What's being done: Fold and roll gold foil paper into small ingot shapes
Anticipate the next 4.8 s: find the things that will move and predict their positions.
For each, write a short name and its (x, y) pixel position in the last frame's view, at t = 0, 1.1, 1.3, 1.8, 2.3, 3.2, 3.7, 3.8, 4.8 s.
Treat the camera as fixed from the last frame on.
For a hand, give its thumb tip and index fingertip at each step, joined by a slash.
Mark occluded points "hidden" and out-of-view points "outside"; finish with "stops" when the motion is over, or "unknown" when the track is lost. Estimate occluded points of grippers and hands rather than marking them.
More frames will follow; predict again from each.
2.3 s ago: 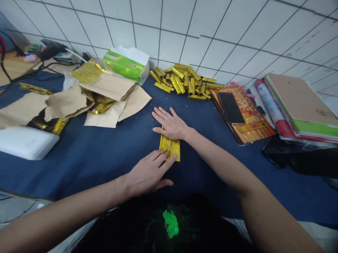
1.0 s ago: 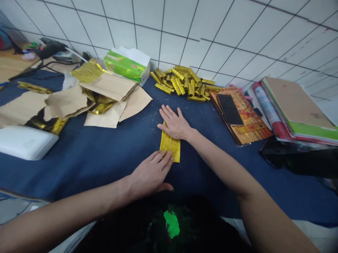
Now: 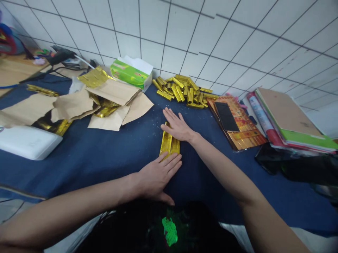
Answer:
left hand: (176, 207)/(183, 163) (177, 201)/(183, 162) (177, 202)/(183, 162) (177, 203)/(184, 162) (176, 200)/(183, 162) (164, 156)/(173, 152) (160, 159)/(170, 155) (157, 158)/(170, 156) (166, 153)/(167, 153)

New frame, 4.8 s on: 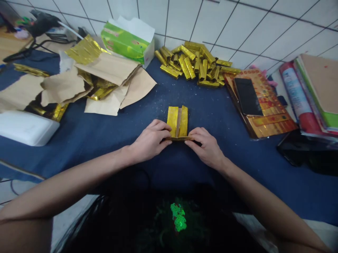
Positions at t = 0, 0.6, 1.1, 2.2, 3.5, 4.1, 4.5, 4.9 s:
left hand: (171, 140)/(171, 140) (171, 141)/(171, 141) (171, 137)/(169, 139) (175, 141)/(176, 142) (173, 136)/(175, 133) (170, 135)/(177, 130) (170, 135)/(176, 130) (169, 137)/(167, 122)
right hand: (187, 140)/(184, 142) (188, 140)/(182, 139) (187, 137)/(187, 142) (188, 142)/(186, 141) (185, 134)/(192, 143) (185, 134)/(191, 142) (185, 135)/(190, 139) (185, 136)/(190, 138)

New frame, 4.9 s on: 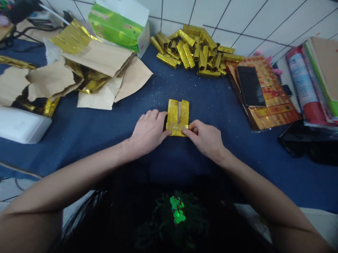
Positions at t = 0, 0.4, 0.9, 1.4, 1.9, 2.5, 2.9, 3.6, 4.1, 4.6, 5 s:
folded gold foil paper sheet: (178, 118) (178, 118) (181, 114) (182, 113) (182, 115) (184, 115) (184, 113) stops
left hand: (168, 131)/(165, 115) (169, 131)/(164, 120) (172, 130)/(169, 119) (174, 130)/(173, 129) (173, 128)/(172, 130) (172, 127)/(170, 128) (179, 133)/(178, 130) (177, 131)/(175, 129) (178, 135)/(176, 138) (174, 131)/(173, 134) (171, 132)/(172, 132)
right hand: (184, 130)/(189, 131) (186, 130)/(188, 126) (189, 131)/(192, 108) (187, 128)/(189, 131) (189, 125)/(191, 135) (186, 126)/(188, 136) (186, 127)/(188, 137) (182, 131)/(183, 140) (181, 133)/(182, 142) (183, 132)/(185, 141) (184, 130)/(186, 141)

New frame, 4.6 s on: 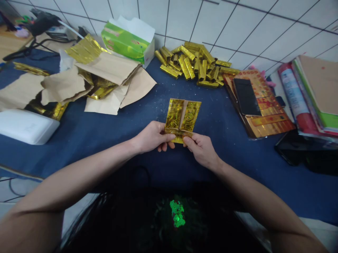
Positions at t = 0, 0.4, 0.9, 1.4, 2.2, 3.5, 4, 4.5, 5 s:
folded gold foil paper sheet: (182, 120) (183, 119) (184, 118) (180, 122) (178, 140) (172, 131) stops
left hand: (175, 136)/(174, 139) (172, 137)/(173, 137) (171, 135)/(173, 134) (172, 134)/(171, 137) (171, 128)/(169, 131) (163, 116)/(167, 111) (161, 115)/(165, 107) (162, 123)/(172, 120) (167, 128)/(176, 124)
right hand: (184, 137)/(185, 147) (184, 136)/(186, 146) (185, 135)/(186, 146) (186, 134)/(193, 146) (180, 149)/(177, 148) (180, 122)/(183, 130) (179, 121)/(181, 124) (181, 122)/(178, 123) (177, 132)/(179, 121)

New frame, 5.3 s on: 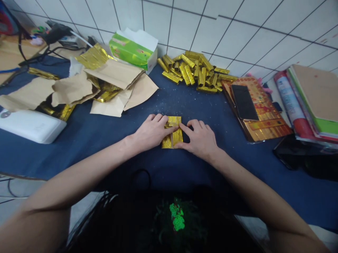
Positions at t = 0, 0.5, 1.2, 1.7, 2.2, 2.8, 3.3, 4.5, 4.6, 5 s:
left hand: (169, 133)/(177, 127) (171, 135)/(178, 127) (171, 134)/(177, 127) (168, 133)/(176, 127) (167, 135)/(174, 131) (165, 134)/(171, 132) (157, 146)/(169, 138) (168, 134)/(167, 135) (168, 134)/(166, 134) (167, 133)/(166, 132)
right hand: (175, 144)/(180, 125) (181, 141)/(181, 131) (176, 150)/(172, 141) (171, 160)/(169, 148) (176, 151)/(171, 143) (180, 140)/(177, 132) (185, 150)/(178, 140) (184, 134)/(183, 139) stops

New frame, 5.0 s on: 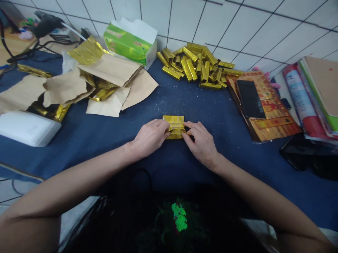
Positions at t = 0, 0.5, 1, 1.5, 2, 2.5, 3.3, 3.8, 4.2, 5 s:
left hand: (168, 133)/(167, 132) (168, 132)/(167, 132) (168, 132)/(167, 132) (167, 132)/(167, 132) (169, 134)/(175, 130) (170, 136)/(176, 126) (172, 161)/(179, 136) (174, 166)/(178, 136) (172, 168)/(177, 136) (171, 168)/(175, 135)
right hand: (185, 133)/(184, 139) (184, 133)/(183, 137) (185, 135)/(185, 140) (184, 134)/(187, 140) (182, 134)/(180, 124) (181, 132)/(180, 127) (182, 131)/(180, 126) (183, 131)/(179, 126) (185, 131)/(182, 124) (179, 158)/(178, 134)

